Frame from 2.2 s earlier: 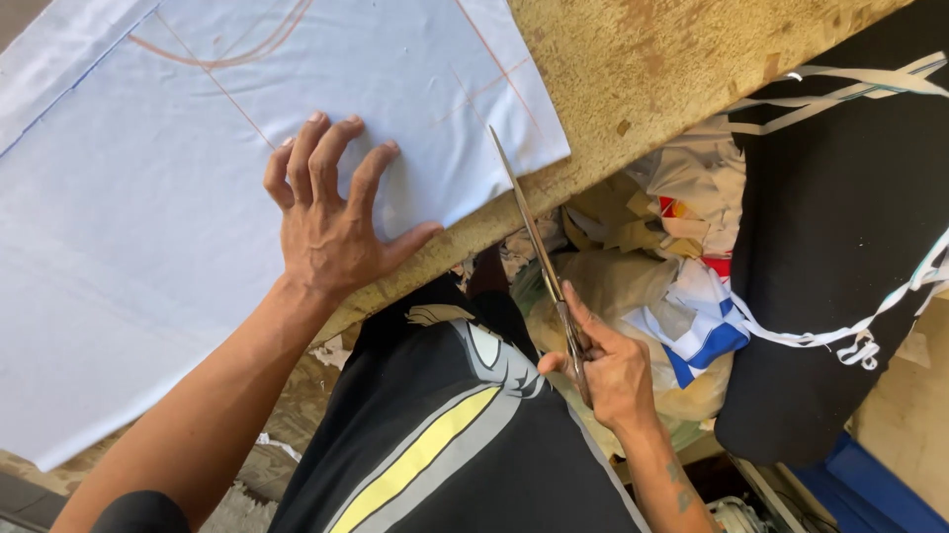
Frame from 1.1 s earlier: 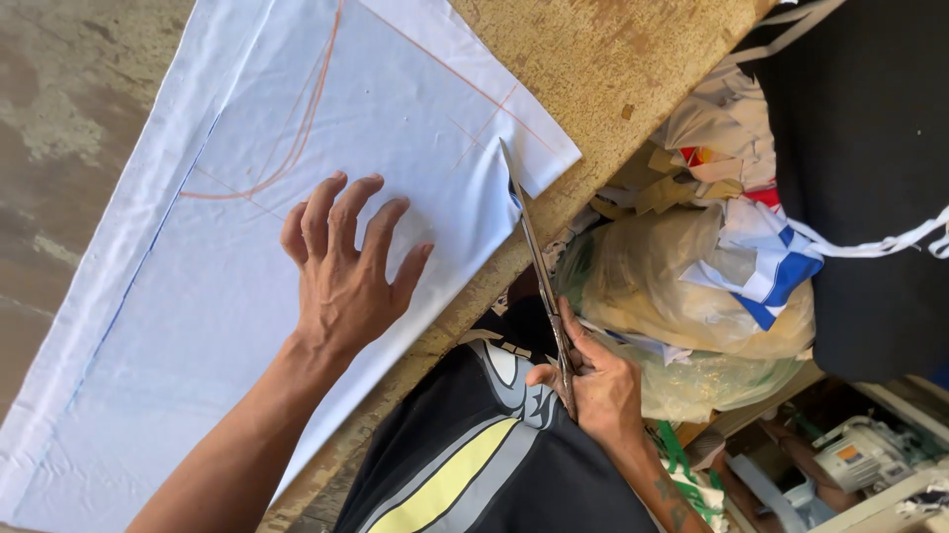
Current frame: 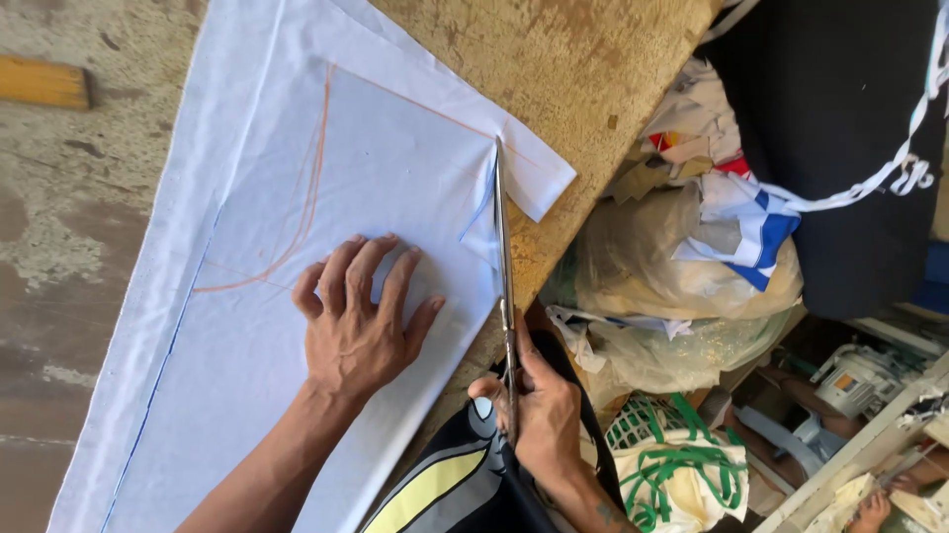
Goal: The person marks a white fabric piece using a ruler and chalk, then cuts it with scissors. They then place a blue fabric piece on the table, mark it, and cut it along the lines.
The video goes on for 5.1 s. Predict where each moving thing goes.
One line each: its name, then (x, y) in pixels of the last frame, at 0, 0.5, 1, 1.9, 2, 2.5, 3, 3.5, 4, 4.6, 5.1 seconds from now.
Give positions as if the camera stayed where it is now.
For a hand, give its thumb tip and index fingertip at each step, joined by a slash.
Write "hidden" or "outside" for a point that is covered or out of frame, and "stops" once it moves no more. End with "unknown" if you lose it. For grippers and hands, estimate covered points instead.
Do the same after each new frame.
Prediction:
metal tailor's scissors: (507, 303) (497, 279) (689, 270) (614, 177) (602, 174) (590, 176) (555, 158) (513, 130) (444, 100) outside outside
large folded white fabric panel: (297, 281) (293, 275) (284, 350) (350, 355) (368, 353) (356, 334) (335, 333) (322, 338) (309, 338) (326, 381) (311, 370)
left hand: (439, 293)/(413, 255) (442, 291)/(413, 256) (518, 296)/(468, 243) (523, 244)/(484, 229) (526, 243)/(481, 231) (522, 245)/(478, 230) (525, 246)/(480, 233) (522, 245)/(475, 231) (525, 250)/(479, 237) (494, 201)/(471, 198) (422, 104)/(421, 130)
right hand: (483, 381)/(515, 312) (490, 344)/(503, 291) (660, 351)/(707, 280) (686, 247)/(647, 174) (665, 247)/(625, 172) (639, 249)/(607, 180) (593, 243)/(564, 160) (556, 216)/(529, 132) (486, 192)/(470, 109) outside outside

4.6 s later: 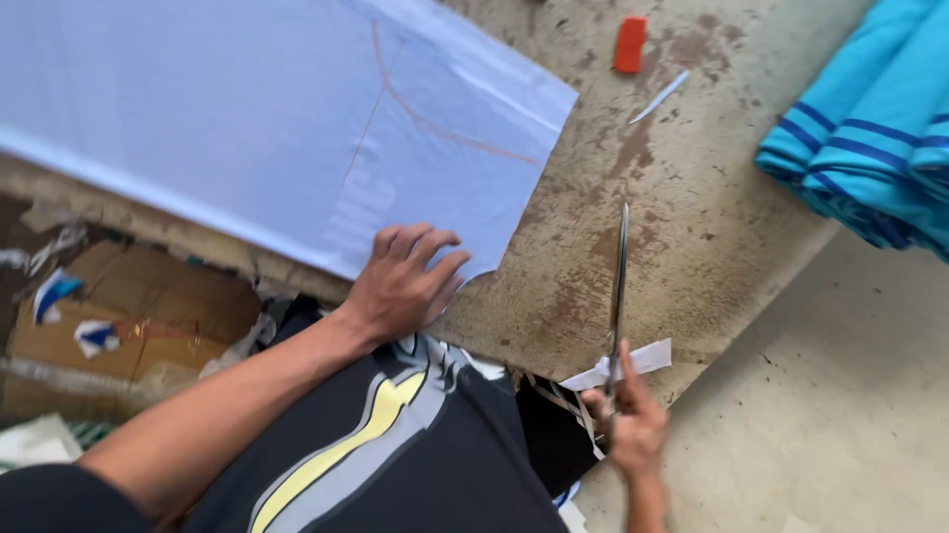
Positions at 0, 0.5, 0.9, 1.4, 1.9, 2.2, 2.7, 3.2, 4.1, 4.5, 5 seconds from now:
metal tailor's scissors: (615, 333) (673, 253) (671, 258) (569, 359) (477, 388) (466, 370) (467, 322) (467, 320) (487, 277) (507, 252) (541, 236)
large folded white fabric panel: (267, 126) (289, 117) (297, 127) (298, 115) (325, 108) (340, 112) (324, 117) (326, 109) (316, 85) (309, 87) (303, 90)
left hand: (460, 272)/(465, 257) (516, 214)/(501, 214) (505, 206)/(494, 213) (527, 226)/(500, 219) (503, 210)/(490, 214) stops
right hand: (585, 401)/(630, 351) (669, 318)/(683, 254) (676, 329)/(684, 260) (564, 426)/(577, 365) (461, 449)/(479, 394) (436, 425)/(473, 372) (411, 373)/(472, 334) (415, 360)/(478, 329) (425, 318)/(495, 289) (441, 296)/(513, 266) (476, 262)/(534, 238)

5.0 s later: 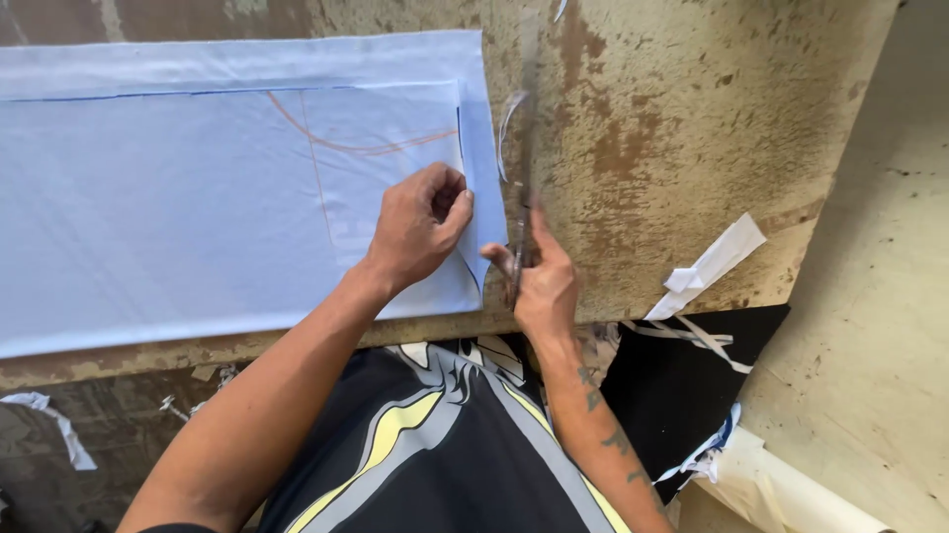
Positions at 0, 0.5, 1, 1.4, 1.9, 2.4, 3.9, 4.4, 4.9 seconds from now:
metal tailor's scissors: (525, 192) (662, 281) (664, 85) (634, 68) (629, 70) (628, 67) (558, 99) (541, 125) (523, 153)
large folded white fabric panel: (237, 192) (229, 197) (305, 227) (400, 204) (397, 205) (392, 207) (360, 215) (343, 228) (303, 231)
left hand: (467, 191)/(463, 197) (502, 258)/(499, 229) (468, 250)/(449, 233) (488, 247)/(467, 224) (491, 243)/(469, 222) (490, 245)/(467, 223) (476, 248)/(457, 223) (472, 252)/(454, 221) (467, 249)/(450, 221)
right hand: (474, 251)/(522, 198) (638, 352)/(678, 292) (743, 129)/(677, 71) (722, 86)/(656, 45) (697, 94)/(633, 59) (706, 93)/(633, 58) (651, 139)/(576, 79) (627, 176)/(565, 110) (595, 213)/(545, 138)

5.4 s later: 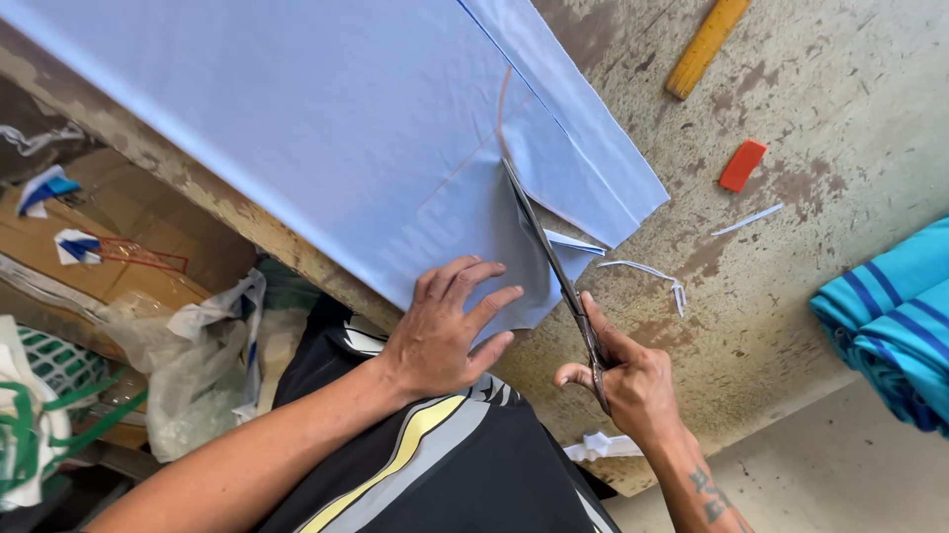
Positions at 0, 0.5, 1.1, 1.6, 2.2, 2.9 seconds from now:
metal tailor's scissors: (565, 289) (530, 278) (499, 272) (478, 248) (458, 235) (458, 201)
large folded white fabric panel: (326, 118) (254, 43) outside outside outside outside
left hand: (508, 335)/(517, 292) (460, 324)/(472, 289) (424, 280)/(435, 259) (415, 225)/(429, 201) (400, 204)/(417, 171) (400, 204)/(419, 165)
right hand: (556, 374)/(584, 301) (504, 367)/(551, 299) (452, 357)/(512, 299) (422, 325)/(479, 277) (390, 296)/(466, 255) (376, 255)/(457, 225)

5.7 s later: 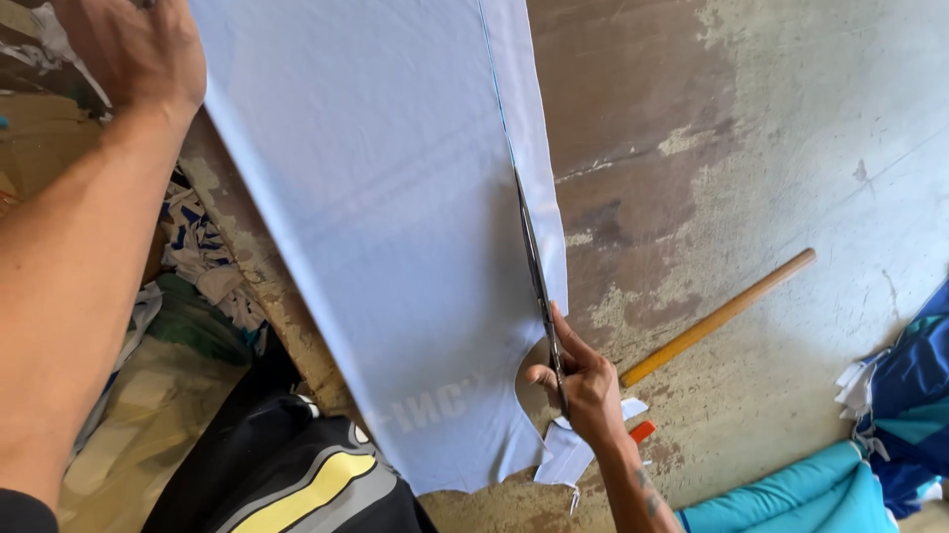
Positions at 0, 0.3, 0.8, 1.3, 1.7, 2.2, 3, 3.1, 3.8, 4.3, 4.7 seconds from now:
metal tailor's scissors: (540, 296) (529, 268) (519, 245) (510, 220) (502, 207) (491, 188) (487, 84) (503, 93) outside (503, 516) (503, 516)
large folded white fabric panel: (393, 222) (362, 169) (349, 123) (346, 85) (347, 55) (370, 120) (376, 180) stops
bunch of white fabric scraps: (568, 452) (568, 452) (568, 452) (568, 452) (568, 452) (568, 452) (568, 452) (568, 452) (568, 452) (598, 516) (571, 490)
long narrow white fabric strip: hidden hidden hidden hidden hidden hidden outside outside outside outside (466, 72)
left hand: outside outside outside outside outside outside outside outside (605, 351)/(642, 269) outside/(619, 521) (526, 216)/(523, 207)
right hand: (526, 368)/(551, 305) (508, 323)/(538, 258) (504, 282)/(524, 219) (498, 233)/(519, 174) (479, 213)/(512, 147) (467, 162)/(501, 105) (422, 6)/outside (418, 43)/(517, 10) outside (551, 509)/outside (567, 494)/(576, 497)

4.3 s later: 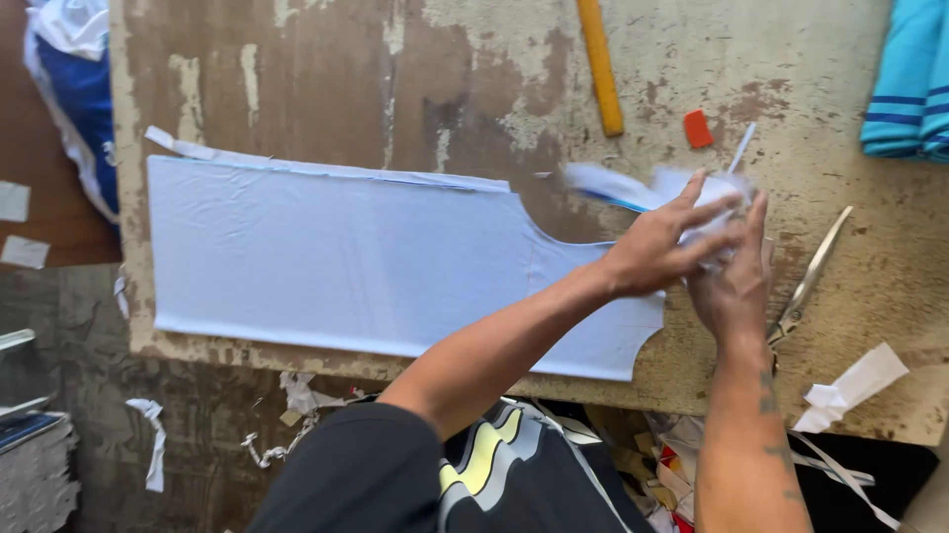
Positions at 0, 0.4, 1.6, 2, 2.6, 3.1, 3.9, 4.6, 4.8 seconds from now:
yellow wooden ruler: (601, 65) (601, 65) (601, 65) (601, 65) outside outside outside outside outside
blue, teal and white fabric piece: hidden hidden hidden hidden hidden hidden outside (439, 139) (433, 166)
bunch of white fabric scraps: (697, 207) (728, 218) (787, 529) outside hidden hidden hidden hidden hidden
long narrow white fabric strip: (326, 170) (332, 171) outside outside hidden hidden hidden hidden hidden
left hand: (715, 236)/(719, 188) (414, 167)/(407, 168) (489, 263)/(495, 231) (277, 246)/(232, 209) (357, 138)/(328, 86) outside unknown
right hand: (680, 251)/(766, 196) (743, 225)/(751, 216) (792, 475)/(813, 467) (648, 384)/(678, 352) (574, 166)/(602, 123) (756, 21)/outside outside (675, 164)/(697, 137) (928, 100)/(885, 72)

